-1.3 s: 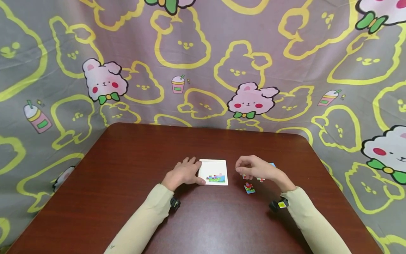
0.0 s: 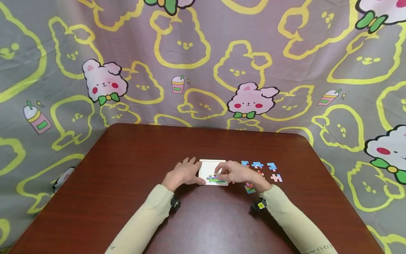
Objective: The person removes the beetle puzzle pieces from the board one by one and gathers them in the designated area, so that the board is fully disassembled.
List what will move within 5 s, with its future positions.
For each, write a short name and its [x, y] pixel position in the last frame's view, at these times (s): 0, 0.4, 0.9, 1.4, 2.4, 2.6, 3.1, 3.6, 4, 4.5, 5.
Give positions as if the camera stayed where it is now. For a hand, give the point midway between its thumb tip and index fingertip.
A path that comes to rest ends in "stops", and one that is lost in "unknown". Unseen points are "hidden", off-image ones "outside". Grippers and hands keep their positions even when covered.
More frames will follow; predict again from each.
green and purple puzzle piece: [213, 179] [213, 179] [213, 179] [213, 179] [212, 178] [215, 176] [227, 174] [242, 173] [248, 175] [259, 181] [263, 187]
right hand: [217, 177] [217, 181] [216, 181] [217, 180] [215, 178] [217, 175] [231, 173] [244, 173] [252, 174] [260, 179] [264, 184]

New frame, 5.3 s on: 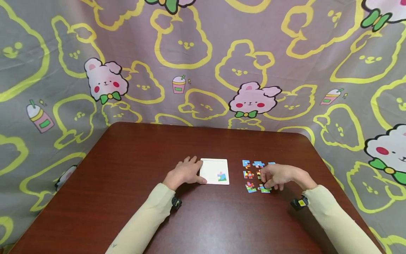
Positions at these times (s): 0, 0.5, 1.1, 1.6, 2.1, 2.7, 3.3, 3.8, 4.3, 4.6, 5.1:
blue and pink corner puzzle piece: [222, 176] [222, 176] [222, 176] [222, 176] [222, 177] [222, 178] [222, 177] [228, 175] [243, 175] [252, 177] hidden
right hand: [265, 185] [256, 178] [237, 174] [228, 175] [225, 178] [223, 179] [224, 175] [231, 172] [245, 174] [255, 175] unknown

